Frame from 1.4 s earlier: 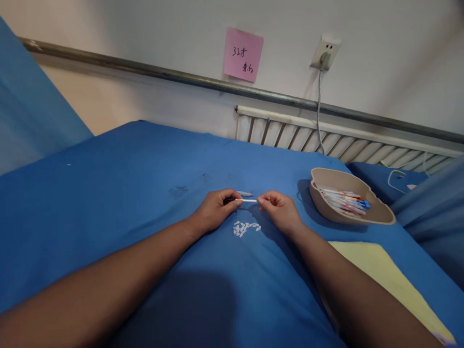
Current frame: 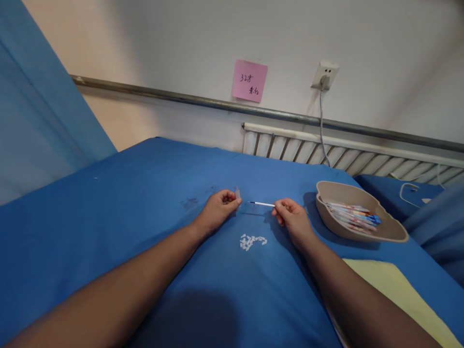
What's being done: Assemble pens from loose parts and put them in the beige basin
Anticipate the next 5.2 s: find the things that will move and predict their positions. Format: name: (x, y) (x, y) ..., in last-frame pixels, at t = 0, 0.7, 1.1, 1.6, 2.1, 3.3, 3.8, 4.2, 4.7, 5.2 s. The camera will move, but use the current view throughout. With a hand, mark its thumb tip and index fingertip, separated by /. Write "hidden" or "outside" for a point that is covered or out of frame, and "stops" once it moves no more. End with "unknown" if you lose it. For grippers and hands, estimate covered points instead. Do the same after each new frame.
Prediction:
white pen refill: (264, 204) (263, 204) (264, 204) (255, 215) (259, 202) hidden hidden hidden hidden hidden
translucent white pen: (238, 194) (237, 200) (242, 203) (248, 215) (247, 207) (254, 215) (253, 212) stops
left hand: (244, 200)/(236, 202) (241, 200)/(238, 198) (248, 207)/(242, 201) (258, 219)/(258, 216) (251, 210)/(250, 206) (251, 218)/(255, 216) (254, 216)/(254, 202) (254, 212)/(253, 202) (253, 211)/(250, 215) (253, 214)/(251, 210)
right hand: (276, 202)/(275, 210) (276, 202)/(275, 209) (275, 202)/(274, 208) (263, 214)/(259, 212) (276, 203)/(276, 206) (265, 219)/(261, 218) (266, 215)/(263, 217) stops

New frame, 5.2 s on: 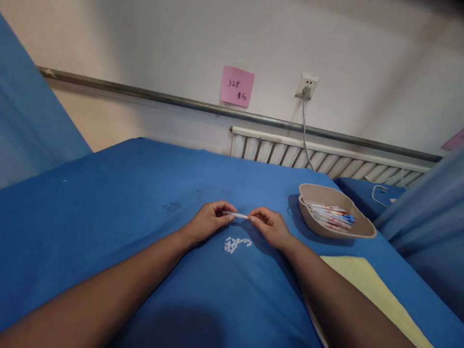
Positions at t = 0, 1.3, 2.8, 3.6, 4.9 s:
left hand: (237, 218)/(236, 214) (231, 213)/(234, 206) (248, 166)/(254, 142) (216, 142)/(178, 90) (230, 161)/(223, 129)
right hand: (251, 219)/(248, 220) (328, 206)/(325, 205) (325, 106)/(415, 19) (304, 151)/(370, 117) (273, 164)/(282, 129)

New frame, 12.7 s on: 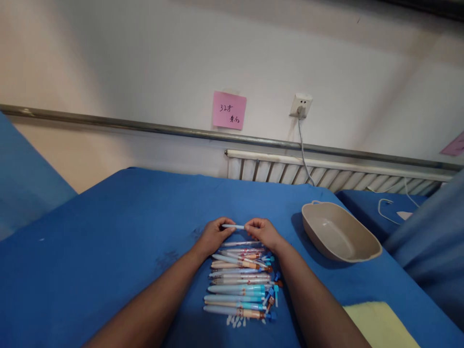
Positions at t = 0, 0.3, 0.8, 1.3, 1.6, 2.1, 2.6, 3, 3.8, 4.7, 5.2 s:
light blue pen: (234, 226) (236, 225) (236, 226) (234, 224) (225, 220) (230, 223) (223, 219) (228, 227) (233, 225) stops
left hand: (235, 228)/(235, 228) (236, 225)/(235, 219) (231, 221)/(232, 219) (233, 225)/(233, 218) (226, 222)/(227, 221) (229, 225)/(230, 223) (223, 221)/(223, 220) (228, 229)/(230, 228) (227, 221)/(228, 217) (233, 230)/(235, 231) (233, 225)/(235, 217)
right hand: (245, 227)/(246, 231) (246, 226)/(246, 229) (246, 228)/(246, 229) (246, 227)/(246, 227) (253, 223)/(254, 223) (249, 224)/(248, 223) (252, 224)/(250, 223) (252, 224)/(250, 222) (250, 229)/(249, 219) (244, 226)/(244, 233) (245, 229)/(244, 229)

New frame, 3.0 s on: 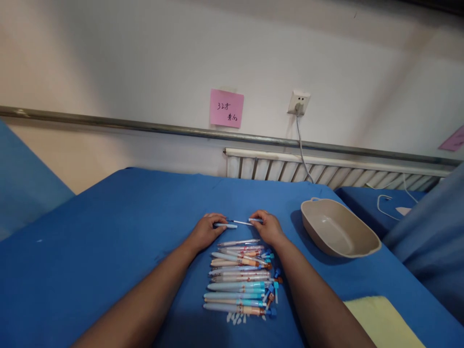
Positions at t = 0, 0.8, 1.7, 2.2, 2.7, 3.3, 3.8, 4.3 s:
pale pink pen: hidden hidden (234, 226) (238, 225) (238, 225) (236, 224) (224, 217) (228, 223)
left hand: (227, 228)/(229, 226) (226, 219)/(227, 215) (232, 228)/(234, 229) (232, 223)/(234, 215) (231, 222)/(232, 213) (227, 218)/(231, 213) (226, 219)/(228, 221) (232, 225)/(235, 226)
right hand: (251, 222)/(249, 220) (249, 227)/(249, 217) (243, 224)/(244, 231) (244, 227)/(244, 226) (246, 226)/(246, 225) (247, 225)/(247, 224) (255, 220)/(255, 219) (246, 218)/(247, 219)

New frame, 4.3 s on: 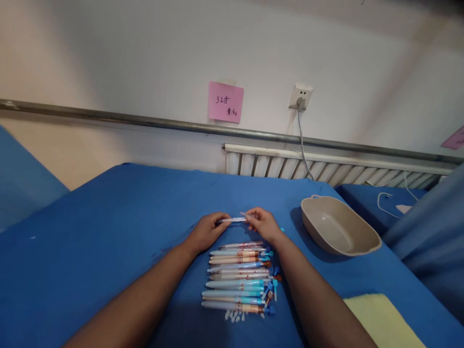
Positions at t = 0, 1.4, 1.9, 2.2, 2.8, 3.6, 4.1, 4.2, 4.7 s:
clear patterned pen: (241, 245) (241, 245) (241, 245) (242, 244) (236, 223) (236, 222) (236, 222) (236, 222) (245, 221)
left hand: (231, 223)/(233, 224) (228, 232)/(229, 226) (231, 231)/(232, 228) (232, 247)/(234, 248) (231, 219)/(233, 221) (231, 223)/(232, 209) (228, 218)/(232, 211) (224, 213)/(228, 211) (215, 210)/(218, 211)
right hand: (244, 216)/(246, 216) (247, 227)/(246, 225) (249, 223)/(249, 220) (247, 220)/(248, 222) (242, 224)/(242, 225) (244, 224)/(244, 223) (244, 224)/(244, 222) (245, 223)/(245, 222) (255, 220)/(256, 220)

